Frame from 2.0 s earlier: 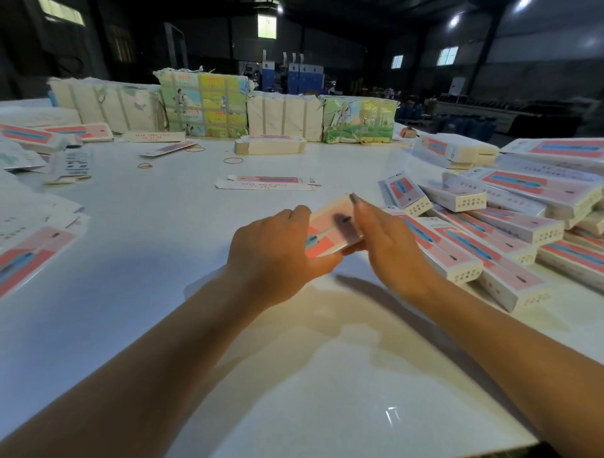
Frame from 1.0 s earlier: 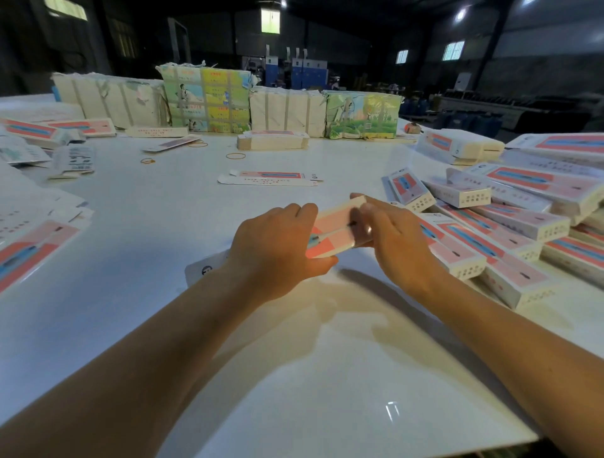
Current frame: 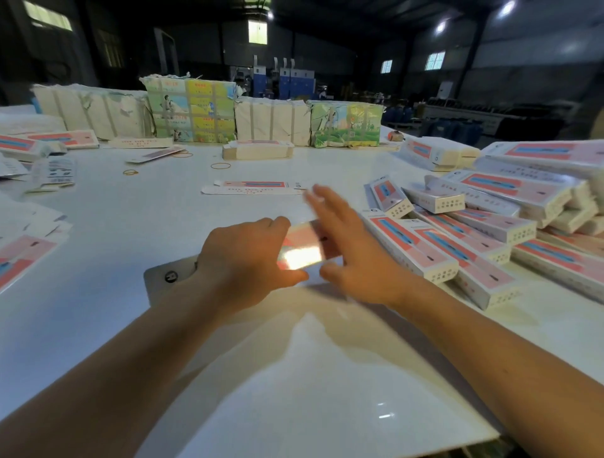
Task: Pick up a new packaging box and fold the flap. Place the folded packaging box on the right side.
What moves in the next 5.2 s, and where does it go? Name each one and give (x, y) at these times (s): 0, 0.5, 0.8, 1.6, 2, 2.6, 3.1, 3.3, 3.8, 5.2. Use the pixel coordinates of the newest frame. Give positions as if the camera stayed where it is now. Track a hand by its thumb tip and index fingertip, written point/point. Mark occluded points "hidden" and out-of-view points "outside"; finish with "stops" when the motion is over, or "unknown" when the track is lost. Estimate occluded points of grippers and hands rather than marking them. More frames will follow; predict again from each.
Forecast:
pink and white packaging box: (283, 251) (367, 137) outside hidden hidden hidden hidden hidden hidden hidden
pink and white packaging box: (17, 259) (17, 259) (17, 259) (17, 259) (17, 259) outside (182, 240) (251, 257) (253, 248) (264, 231)
left hand: (310, 264)/(286, 224) (314, 279)/(314, 264) (329, 260)/(315, 248) (319, 258)/(318, 250) (268, 238)/(262, 224) (28, 279)/outside (227, 197)/(231, 211) (264, 228)/(265, 250) (288, 233)/(280, 233) (307, 249)/(278, 234)
right hand: (311, 258)/(306, 189) (393, 161)/(404, 128) outside (318, 247)/(307, 248) (319, 251)/(309, 257) (321, 254)/(309, 257) (319, 248)/(311, 254) (322, 247)/(310, 252) (325, 237)/(314, 228) (328, 231)/(326, 208)

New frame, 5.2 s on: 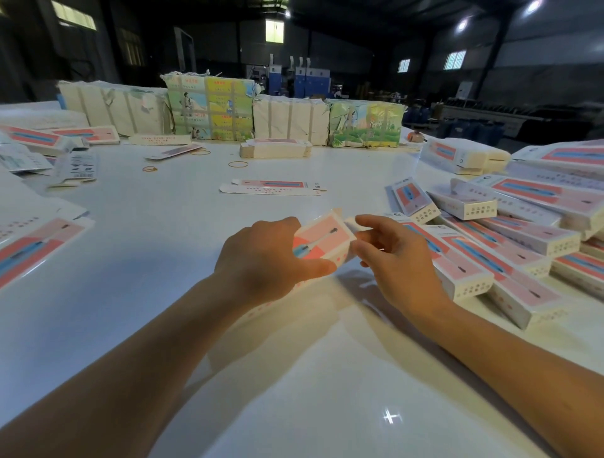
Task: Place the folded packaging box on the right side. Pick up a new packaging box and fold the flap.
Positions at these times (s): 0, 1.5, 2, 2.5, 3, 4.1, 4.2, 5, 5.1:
pink and white packaging box: (300, 250) (325, 257) (316, 257) (317, 260) (325, 264) (307, 255) (316, 261) outside outside
left hand: (332, 260)/(301, 243) (355, 265)/(320, 240) (340, 275)/(318, 225) (347, 270)/(326, 218) (340, 281)/(315, 241) (324, 273)/(296, 231) (325, 295)/(301, 246) (338, 281)/(317, 265) (346, 276)/(325, 254)
right hand: (354, 241)/(352, 216) (355, 224)/(346, 237) (360, 224)/(349, 222) (369, 236)/(349, 216) (358, 232)/(345, 228) (334, 270)/(333, 200) (332, 284)/(322, 221) outside outside

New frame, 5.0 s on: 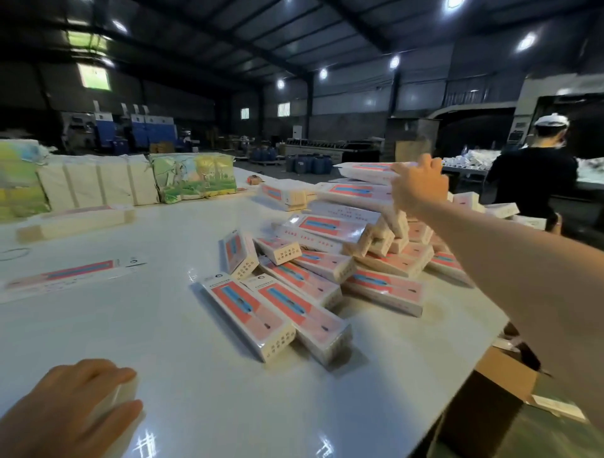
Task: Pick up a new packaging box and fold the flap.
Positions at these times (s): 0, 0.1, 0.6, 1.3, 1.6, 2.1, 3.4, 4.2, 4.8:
pink and white packaging box: (377, 172) (378, 173) (284, 218) stops
pink and white packaging box: hidden hidden hidden hidden hidden hidden (9, 433) outside outside
left hand: (139, 396)/(120, 376) (141, 389)/(123, 362) (127, 394)/(134, 378) outside unknown
right hand: (401, 180)/(393, 165) (403, 183)/(396, 167) (153, 323)/(141, 323) (143, 375)/(133, 387) (148, 375)/(133, 384) (132, 372)/(125, 386) (146, 328)/(131, 322) (117, 365)/(94, 315) (109, 371)/(86, 318)

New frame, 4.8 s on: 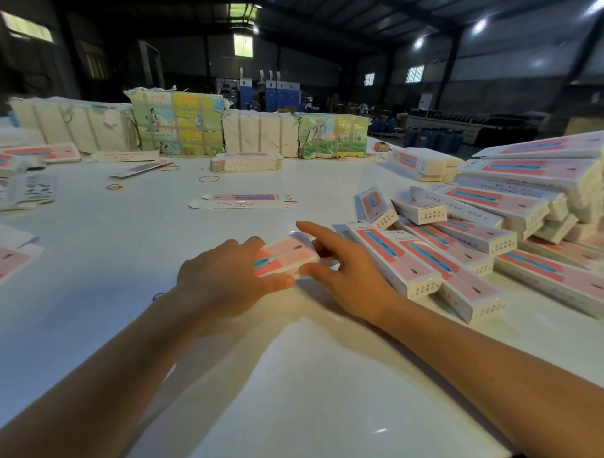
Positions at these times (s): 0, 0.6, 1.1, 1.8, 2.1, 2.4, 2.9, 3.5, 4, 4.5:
pink and white packaging box: (261, 263) (256, 255) (266, 264) (265, 258) (268, 261) (264, 269) (265, 263) (269, 263) (271, 266) (250, 255)
left hand: (296, 274)/(264, 249) (289, 265)/(255, 241) (300, 279)/(266, 240) (301, 264)/(260, 236) (308, 267)/(263, 252) (306, 283)/(264, 253) (311, 267)/(269, 242) (303, 274)/(265, 243) (307, 279)/(267, 255) (289, 274)/(254, 235)
right hand: (302, 262)/(295, 219) (323, 240)/(313, 241) (315, 247)/(313, 223) (328, 228)/(348, 195) (316, 237)/(307, 230) (314, 246)/(308, 258) (327, 228)/(308, 223) (331, 235)/(305, 229) (325, 244)/(313, 259) (303, 259)/(297, 217)

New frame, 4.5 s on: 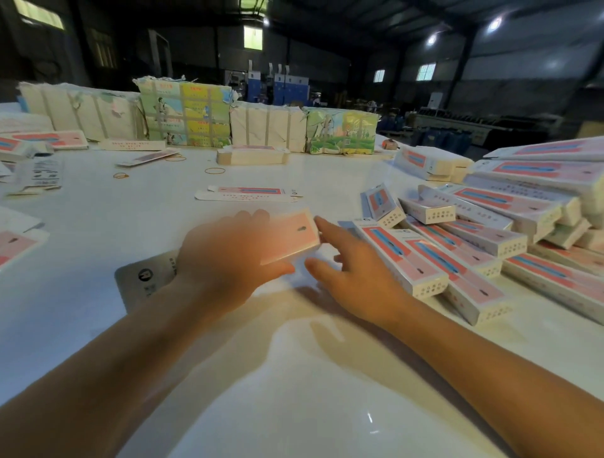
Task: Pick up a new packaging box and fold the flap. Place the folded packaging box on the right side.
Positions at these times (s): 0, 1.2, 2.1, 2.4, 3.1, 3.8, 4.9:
pink and white packaging box: (257, 247) (498, 184) hidden hidden hidden (487, 193) (487, 193)
pink and white packaging box: (13, 248) (13, 248) (13, 248) outside outside (255, 277) (275, 263)
left hand: (294, 269)/(260, 228) (311, 284)/(308, 277) (200, 238)/(193, 223) (1, 289)/outside outside (242, 239)/(232, 268) (300, 277)/(273, 244)
right hand: (309, 254)/(304, 211) (522, 201)/(518, 183) (316, 280)/(306, 284) (319, 283)/(308, 280) (312, 275)/(303, 279) (329, 253)/(302, 255) (340, 237)/(341, 222)

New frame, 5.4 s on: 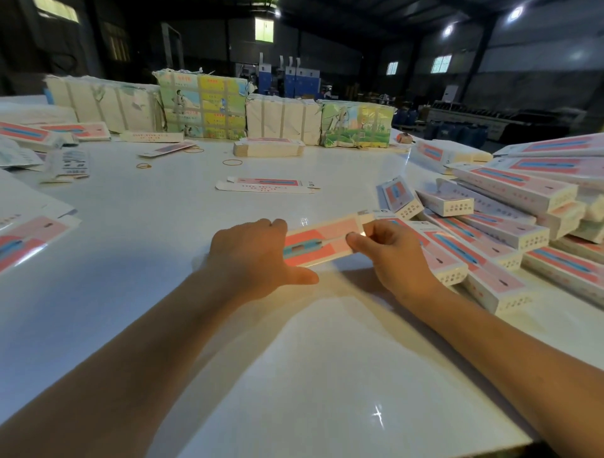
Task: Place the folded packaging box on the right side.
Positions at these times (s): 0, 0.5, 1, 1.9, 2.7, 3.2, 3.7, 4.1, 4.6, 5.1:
pink and white packaging box: (297, 248) (303, 248) (294, 241) (303, 256) (301, 238) (314, 251) (309, 253) (310, 253) (311, 256) (300, 238)
left hand: (316, 270)/(282, 235) (333, 263)/(299, 229) (327, 250)/(286, 229) (331, 269)/(298, 239) (336, 246)/(293, 228) (348, 257)/(310, 225) (340, 259)/(308, 225) (343, 259)/(311, 225) (343, 265)/(312, 229) (333, 243)/(295, 226)
right hand: (347, 233)/(352, 247) (341, 234)/(345, 248) (351, 229)/(342, 238) (350, 234)/(347, 230) (374, 207)/(383, 199) (359, 216)/(348, 224) (355, 221)/(345, 224) (358, 228)/(344, 231) (363, 227)/(351, 246) (354, 223)/(346, 237)

